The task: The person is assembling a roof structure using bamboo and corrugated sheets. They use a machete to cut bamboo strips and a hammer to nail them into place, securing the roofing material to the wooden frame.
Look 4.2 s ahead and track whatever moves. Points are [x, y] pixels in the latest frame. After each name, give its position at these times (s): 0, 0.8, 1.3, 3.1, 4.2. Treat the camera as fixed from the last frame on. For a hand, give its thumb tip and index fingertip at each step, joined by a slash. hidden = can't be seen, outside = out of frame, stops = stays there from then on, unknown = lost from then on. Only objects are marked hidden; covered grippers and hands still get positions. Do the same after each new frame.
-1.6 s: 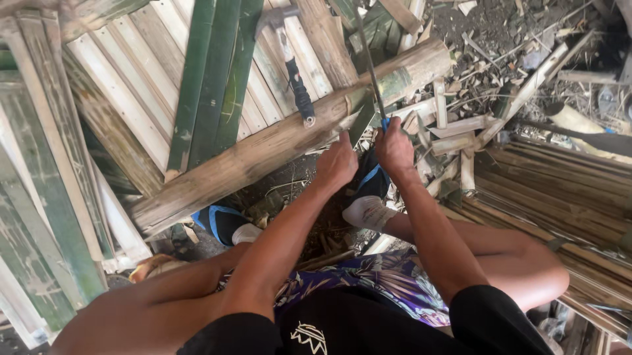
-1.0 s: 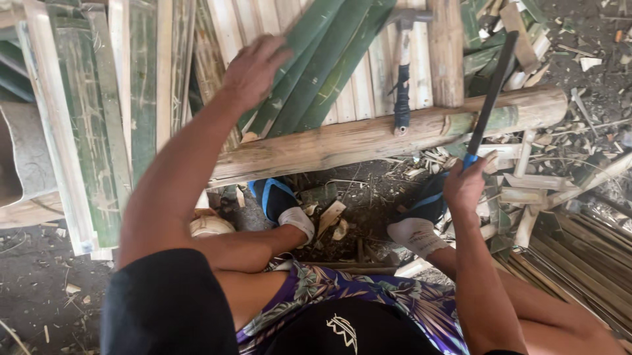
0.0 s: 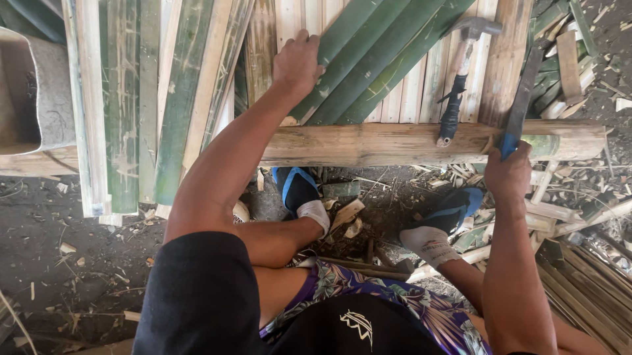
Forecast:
claw hammer with black grip: [459, 79] [459, 101] [371, 139] [414, 95] outside
left hand: [321, 72]/[314, 48] [206, 236]/[211, 224] [226, 266]/[225, 259] [92, 71]/[121, 49] outside
right hand: [493, 151]/[517, 144] [441, 130]/[456, 118] [374, 148]/[376, 150] [409, 116]/[407, 111] outside

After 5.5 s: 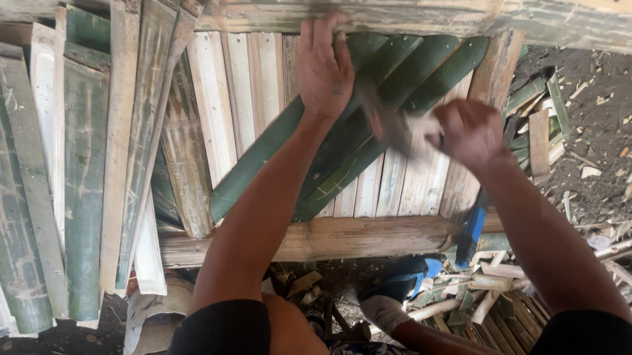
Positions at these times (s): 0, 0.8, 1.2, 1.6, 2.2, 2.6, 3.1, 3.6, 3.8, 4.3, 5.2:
claw hammer with black grip: [420, 130] [459, 78] [428, 114] [309, 198] [281, 226] [268, 239] [276, 241] [278, 248] [278, 248] [269, 248] [292, 254]
left hand: [337, 39]/[341, 16] [328, 39]/[326, 13] [319, 61]/[314, 40] outside outside outside outside outside [166, 264]/[166, 261] [203, 234]/[202, 234] [188, 221]/[206, 206]
right hand: [429, 115]/[443, 109] [442, 98]/[443, 89] [416, 138]/[416, 142] [287, 228]/[285, 225] [252, 265]/[259, 257] [249, 272]/[254, 260] [257, 276]/[265, 270] [262, 281]/[264, 270] [261, 288]/[262, 276] [255, 287]/[259, 273] [266, 301]/[265, 294]

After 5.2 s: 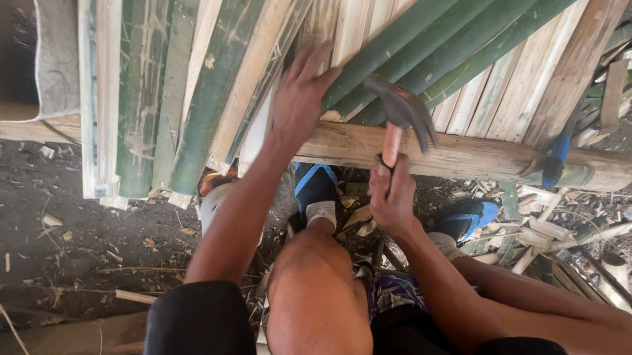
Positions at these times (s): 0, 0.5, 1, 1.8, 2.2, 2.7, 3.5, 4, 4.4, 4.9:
machete with blue handle: [571, 130] [571, 130] [571, 130] [571, 130] [571, 130] [571, 130] [573, 133] outside outside outside
claw hammer with black grip: [392, 146] [386, 145] [376, 133] [461, 110] [459, 110] [468, 114] [509, 139] stops
mottled green bamboo strip: [214, 84] [214, 84] [214, 84] [214, 84] [214, 84] [234, 23] [316, 3] [527, 129] [534, 118] [531, 128]
left hand: [316, 82]/[339, 70] [336, 66]/[357, 70] [340, 63]/[355, 70] [265, 101]/[270, 76] [193, 97]/[171, 84] [221, 76]/[200, 53] [270, 20]/outside [504, 121]/[527, 121] [502, 124]/[515, 122] [502, 124]/[511, 128]
right hand: [381, 166]/[379, 162] [369, 155]/[369, 153] [369, 159]/[371, 153] [445, 130]/[459, 118] [438, 125]/[462, 112] [441, 124]/[466, 115] [528, 162]/[565, 153] [604, 231]/[602, 231] [587, 226]/[600, 227] [598, 232]/[611, 236]

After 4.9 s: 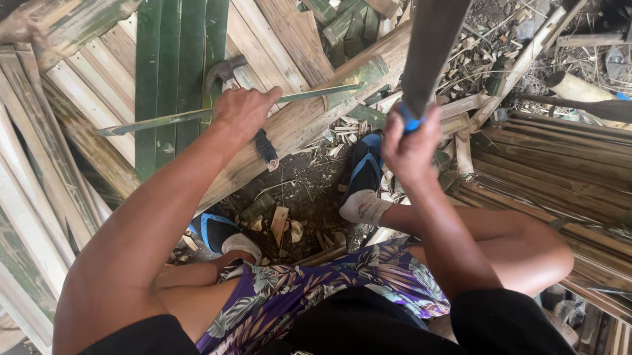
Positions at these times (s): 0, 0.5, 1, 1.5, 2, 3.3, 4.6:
machete with blue handle: [430, 54] [424, 48] [368, 57] [365, 82] [219, 105] [214, 155] [160, 229]
mottled green bamboo strip: [232, 108] [236, 110] [181, 126] [90, 131] [54, 148] [66, 172] [63, 189]
left hand: [254, 104]/[270, 95] [254, 105]/[270, 95] [200, 141]/[186, 113] [138, 141]/[93, 113] [132, 196]/[101, 169] [134, 210]/[105, 185] [125, 206]/[105, 185]
right hand: [388, 112]/[399, 105] [391, 104]/[403, 94] [375, 117]/[393, 108] [367, 136]/[375, 137] [260, 167]/[264, 157] [250, 200]/[247, 179] [208, 269]/[209, 243]

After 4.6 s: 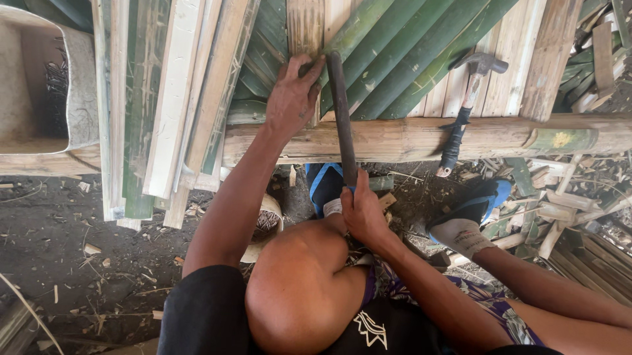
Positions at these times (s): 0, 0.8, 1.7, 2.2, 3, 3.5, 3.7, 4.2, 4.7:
machete with blue handle: [343, 128] [344, 138] outside outside outside outside outside outside [588, 115]
mottled green bamboo strip: [348, 37] [342, 42] [477, 116] [482, 139] [484, 140] [487, 142] [482, 145] [481, 146] [490, 144]
left hand: [316, 88]/[324, 57] [317, 80]/[327, 52] [475, 135]/[512, 104] [514, 161]/[511, 143] [516, 163]/[508, 144] [512, 169]/[508, 143] [507, 169]/[503, 143] [508, 171]/[504, 147] [510, 173]/[507, 152]
right hand: [346, 189]/[356, 168] [350, 205]/[361, 192] [581, 213]/[582, 213] [598, 189]/[624, 183] [615, 183]/[629, 179] [598, 173]/[602, 172] [588, 177]/[615, 172] [571, 182]/[595, 177] [538, 171]/[561, 164]

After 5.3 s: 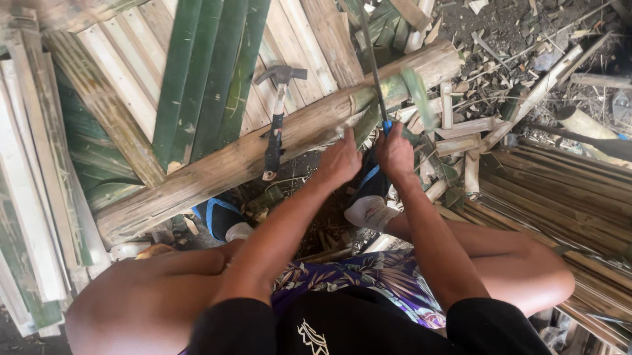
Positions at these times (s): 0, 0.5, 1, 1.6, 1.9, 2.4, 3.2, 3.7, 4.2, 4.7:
machete with blue handle: [374, 69] [384, 76] [367, 65] [353, 68] [284, 108] stops
claw hammer with black grip: [278, 119] [278, 119] [278, 119] [278, 119] [278, 119] [269, 145] [270, 133] [283, 141] [224, 54] outside
mottled green bamboo strip: [361, 130] [201, 75] [186, 61] [192, 64] [179, 113] [172, 66] stops
left hand: [360, 150]/[348, 130] [181, 120]/[213, 114] [178, 91]/[152, 70] [182, 85]/[158, 63] [151, 155]/[130, 137] [205, 301]/[205, 297] outside outside [123, 39]/[113, 27] outside
right hand: [381, 134]/[394, 128] [394, 129]/[405, 131] [387, 118]/[405, 111] [386, 115]/[405, 105] [320, 131]/[328, 117] [273, 149]/[291, 129] [285, 137]/[295, 115] [302, 133]/[304, 118] [257, 62]/[260, 64] outside

